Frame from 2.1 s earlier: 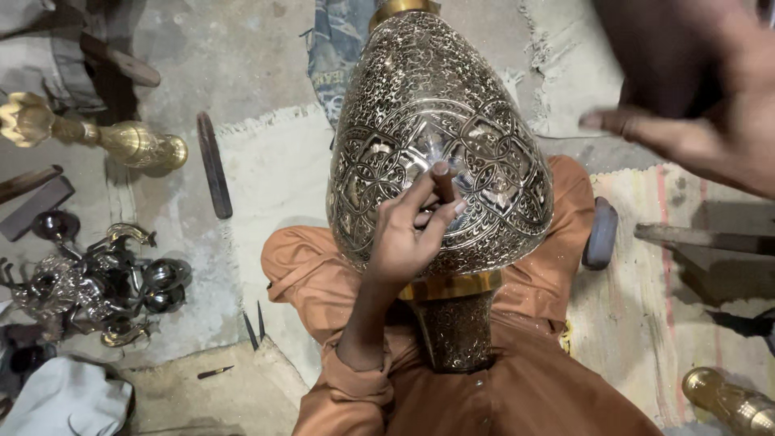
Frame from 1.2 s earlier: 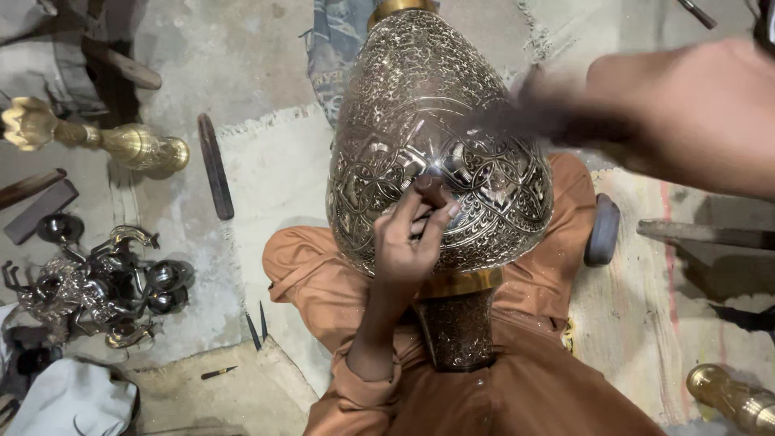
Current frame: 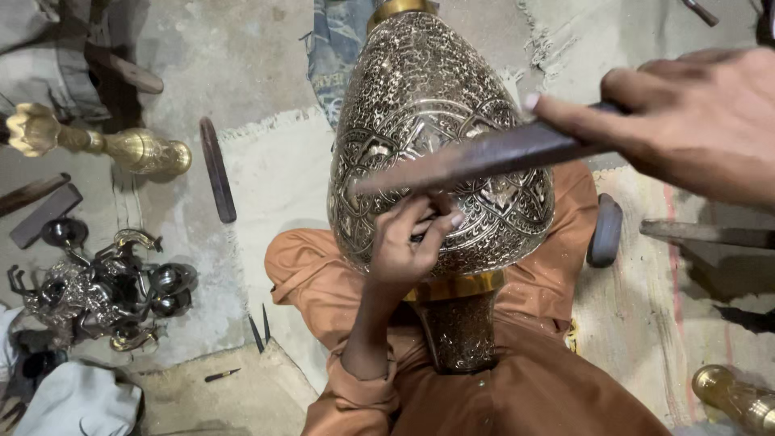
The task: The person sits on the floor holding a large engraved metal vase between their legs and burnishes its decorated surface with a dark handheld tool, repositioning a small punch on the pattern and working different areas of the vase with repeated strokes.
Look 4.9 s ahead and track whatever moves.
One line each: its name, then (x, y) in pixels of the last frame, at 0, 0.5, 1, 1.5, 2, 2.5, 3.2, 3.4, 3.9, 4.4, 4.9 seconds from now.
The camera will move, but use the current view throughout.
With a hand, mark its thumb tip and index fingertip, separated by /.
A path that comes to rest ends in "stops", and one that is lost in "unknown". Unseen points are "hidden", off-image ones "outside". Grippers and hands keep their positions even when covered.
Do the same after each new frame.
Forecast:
flat dark wooden striking stick: (484, 155) (687, 55) (635, 108) (593, 176) (566, 165) (565, 151) (558, 172) (559, 170) (595, 177) (608, 183) (609, 181)
small punch with orange-brown handle: (441, 205) (442, 203) (256, 216) (293, 182) hidden hidden hidden hidden hidden (306, 223) (355, 219)
left hand: (454, 213)/(453, 193) (451, 220)/(455, 190) (258, 195)/(247, 181) (302, 143)/(305, 147) (331, 126)/(368, 130) (347, 127)/(378, 125) (330, 133)/(364, 129) (319, 122)/(321, 120) (276, 229)/(251, 229) (338, 229)/(330, 225) (394, 233)/(379, 224)
right hand: (600, 135)/(548, 102) (599, 116)/(614, 56) (587, 175)/(614, 151) (554, 192)/(561, 180) (541, 160)/(528, 149) (539, 146)/(525, 129) (534, 173)/(522, 150) (537, 176)/(531, 151) (558, 204)/(577, 198) (569, 209)/(581, 201) (566, 197)/(578, 186)

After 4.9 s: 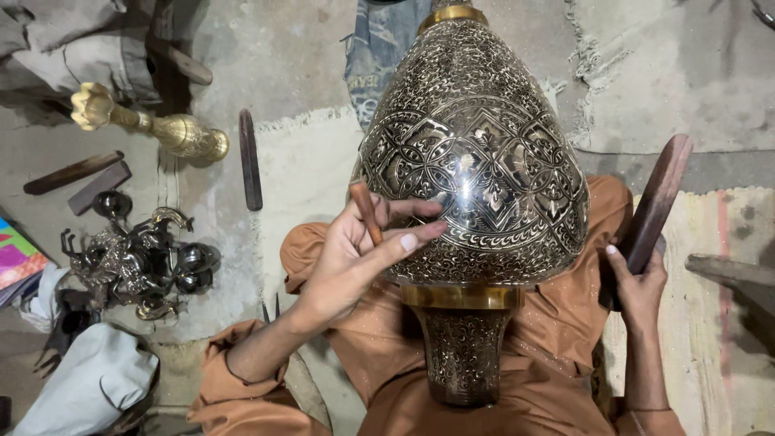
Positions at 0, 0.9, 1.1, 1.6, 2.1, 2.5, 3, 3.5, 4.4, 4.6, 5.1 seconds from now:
flat dark wooden striking stick: (654, 208) (651, 208) (651, 207) (655, 205) (655, 205) (653, 210) (663, 234) (729, 266) (639, 262) (749, 296) (618, 268)
small punch with orange-brown handle: (369, 218) (390, 240) (388, 223) (394, 221) (400, 218) (408, 204) (518, 194) (550, 220) (542, 241) stops
left hand: (407, 236)/(393, 225) (435, 265)/(412, 241) (413, 247)/(421, 233) (366, 212)/(408, 222) (371, 204)/(403, 231) (428, 228)/(429, 199) (512, 224)/(543, 176) (520, 248)/(579, 204) (512, 261)/(562, 244) (515, 261)/(561, 244) (509, 257)/(546, 241)
right hand: (603, 221)/(617, 211) (603, 221)/(616, 213) (601, 224)/(616, 217) (605, 219)/(621, 216) (603, 221)/(623, 215) (602, 224)/(619, 220) (614, 253)/(619, 243) (669, 321)/(681, 287) (651, 317)/(708, 287) (662, 304)/(755, 293) (630, 305)/(687, 282)

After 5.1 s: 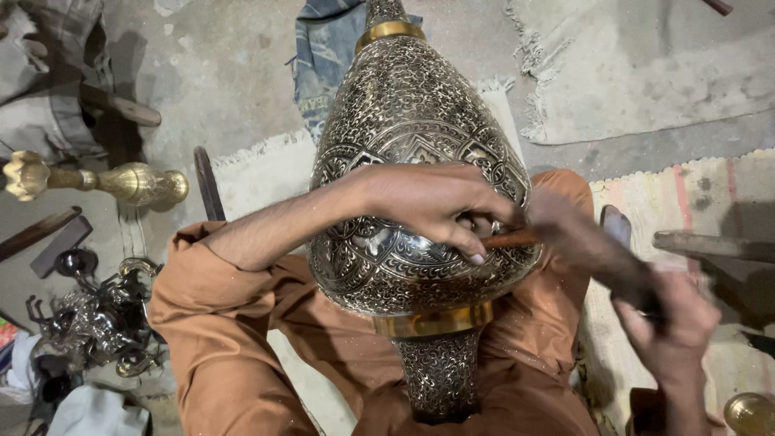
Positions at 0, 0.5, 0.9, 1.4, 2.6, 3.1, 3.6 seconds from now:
flat dark wooden striking stick: (593, 251) (698, 277) (599, 240) (696, 254) (591, 234) (602, 232) (691, 267)
small punch with orange-brown handle: (507, 240) (510, 237) (509, 240) (512, 236) (514, 232) (514, 228) (517, 227)
left hand: (481, 263)/(515, 241) (478, 260)/(526, 234) (486, 262)/(533, 243) (478, 258)/(526, 235) (487, 253)/(534, 232) (487, 250)/(532, 231) (489, 251)/(544, 227)
right hand: (610, 285)/(659, 257) (634, 271)/(732, 252) (593, 293)/(632, 246) (614, 279)/(663, 264) (591, 277)/(634, 233) (605, 268)/(662, 231) (627, 261)/(732, 251)

